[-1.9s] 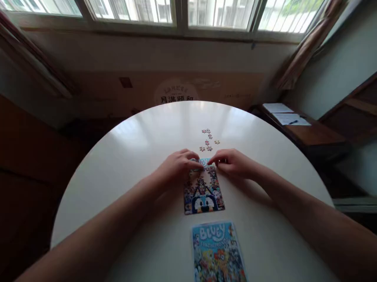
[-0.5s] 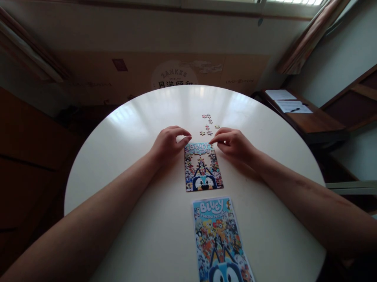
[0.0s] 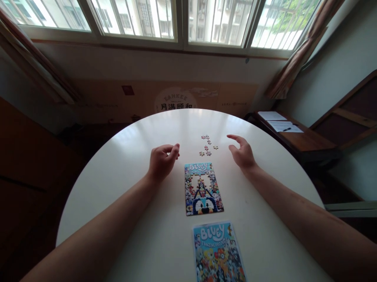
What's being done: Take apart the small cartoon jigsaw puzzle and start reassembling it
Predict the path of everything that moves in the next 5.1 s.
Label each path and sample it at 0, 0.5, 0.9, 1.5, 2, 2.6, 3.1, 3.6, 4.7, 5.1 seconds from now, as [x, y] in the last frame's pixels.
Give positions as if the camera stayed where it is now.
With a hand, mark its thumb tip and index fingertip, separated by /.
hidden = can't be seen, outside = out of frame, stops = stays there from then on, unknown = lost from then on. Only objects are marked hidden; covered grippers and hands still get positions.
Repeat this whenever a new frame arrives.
small jigsaw piece: [206, 147] [206, 147] [206, 147] [206, 147] [206, 147] [206, 147] [205, 147] [205, 148] [201, 175] [201, 176]
left hand: [179, 145]/[179, 158] [178, 146]/[179, 159] [178, 147]/[178, 160] [178, 146]/[178, 160] [178, 146]/[177, 160] [178, 147]/[178, 160] [179, 147]/[178, 161] [179, 147]/[178, 161] [196, 167]/[192, 168] [198, 176]/[202, 163]
right hand: [231, 145]/[227, 136] [221, 148]/[216, 142] [208, 144]/[209, 145] [206, 148]/[207, 149] [207, 146]/[209, 148] [208, 146]/[207, 147] [206, 149]/[207, 149] [207, 149]/[207, 149] [206, 175]/[200, 175] [206, 176]/[205, 176]

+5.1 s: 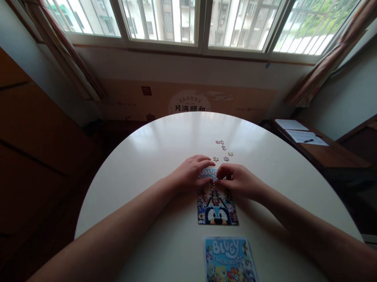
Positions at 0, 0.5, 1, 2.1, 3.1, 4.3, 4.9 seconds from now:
small yellowish jigsaw piece: [230, 154] [230, 154] [230, 154] [230, 154] [238, 158] [242, 168] [210, 184]
left hand: [211, 181]/[216, 168] [211, 181]/[216, 169] [209, 172]/[215, 167] [202, 177]/[215, 185] [190, 157]/[202, 153] [189, 157]/[200, 154] [195, 162]/[204, 162]
right hand: [220, 182]/[219, 182] [219, 183]/[216, 181] [221, 173]/[221, 173] [242, 149]/[244, 149] [243, 161]/[241, 161] [243, 171]/[245, 169] [212, 182]/[210, 182]

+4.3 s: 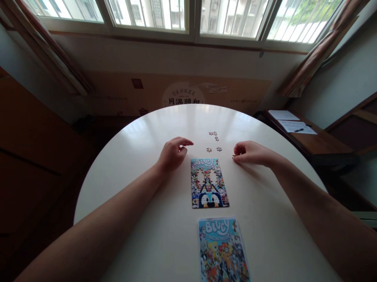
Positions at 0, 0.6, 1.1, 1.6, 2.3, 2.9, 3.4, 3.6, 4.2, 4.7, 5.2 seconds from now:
small yellowish jigsaw piece: [233, 157] [202, 173] [201, 172] [201, 173] [201, 173] hidden hidden hidden hidden hidden hidden
left hand: [182, 149]/[193, 146] [188, 154]/[197, 153] [199, 159]/[198, 151] [199, 159]/[199, 151] [199, 156]/[198, 148] [206, 171]/[199, 150] [204, 167]/[200, 149] [204, 166]/[199, 149] [203, 163]/[199, 149] [205, 168]/[199, 149] [203, 161]/[199, 148]
right hand: [234, 160]/[236, 158] [204, 172]/[203, 172] [202, 172]/[200, 171] [212, 166]/[202, 169] [225, 153]/[212, 150] [233, 144]/[229, 134] [221, 146]/[215, 141] [216, 152]/[210, 147] [226, 141]/[220, 138] [219, 143]/[217, 139] [222, 142]/[219, 137]

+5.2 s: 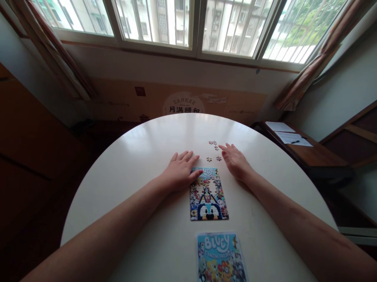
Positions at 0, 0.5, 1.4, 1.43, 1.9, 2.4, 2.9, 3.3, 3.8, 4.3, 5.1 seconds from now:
small multicolored jigsaw piece: [216, 148] [216, 148] [232, 160] [232, 160] [223, 165] [199, 185] [201, 184] [201, 185] [201, 184] hidden hidden
left hand: [203, 171]/[199, 157] [201, 170]/[198, 156] [199, 165]/[197, 154] [199, 165]/[197, 154] [195, 162]/[192, 161] [193, 179]/[187, 181] [196, 182]/[187, 183] [197, 184]/[187, 183] [198, 179]/[189, 182] [202, 182]/[187, 182] [202, 183]/[189, 180]
right hand: [222, 152]/[219, 147] [217, 154]/[213, 150] [235, 160]/[233, 162] [235, 161]/[233, 162] [224, 167]/[223, 168] [204, 185]/[198, 187] [212, 182]/[206, 183] [209, 189]/[202, 190] [215, 178]/[206, 178] [220, 166]/[213, 165] [225, 165]/[218, 164]

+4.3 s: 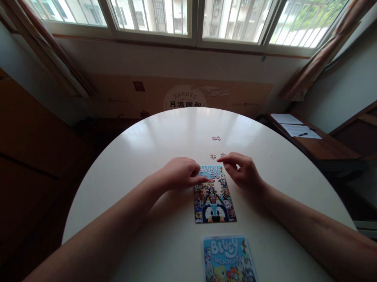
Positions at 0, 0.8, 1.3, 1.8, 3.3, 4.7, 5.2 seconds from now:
small reddish jigsaw piece: [214, 138] [214, 138] [214, 138] [214, 138] [215, 137] [224, 126] [204, 185]
left hand: [207, 181]/[190, 180] [207, 181]/[192, 178] [201, 167]/[195, 165] [200, 168]/[198, 166] [198, 164]/[199, 163] stops
right hand: [226, 163]/[217, 162] [231, 162]/[222, 161] [247, 147]/[238, 145] [239, 149]/[234, 142] [215, 137]/[215, 135] [222, 121]/[222, 120] [203, 186]/[205, 187]

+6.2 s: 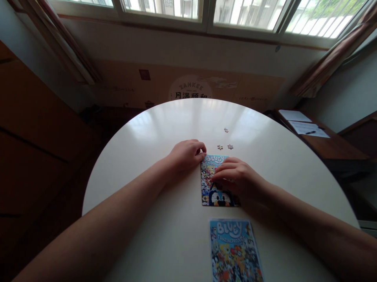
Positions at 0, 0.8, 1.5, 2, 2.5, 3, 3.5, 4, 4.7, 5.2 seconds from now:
left hand: [204, 154]/[205, 155] [203, 155]/[205, 155] [204, 155]/[204, 156] [215, 172]/[216, 146] [218, 178]/[218, 147] [220, 176]/[221, 147] [217, 172]/[220, 148] [215, 173]/[219, 147] [215, 173]/[218, 149] [217, 167]/[217, 148]
right hand: [216, 180]/[212, 183] [215, 182]/[208, 184] [230, 170]/[215, 171] [246, 153]/[237, 158] [250, 142]/[244, 138] [248, 143]/[243, 136] [249, 143]/[243, 137] [247, 143]/[240, 139] [237, 147]/[229, 141] [240, 142]/[233, 137]

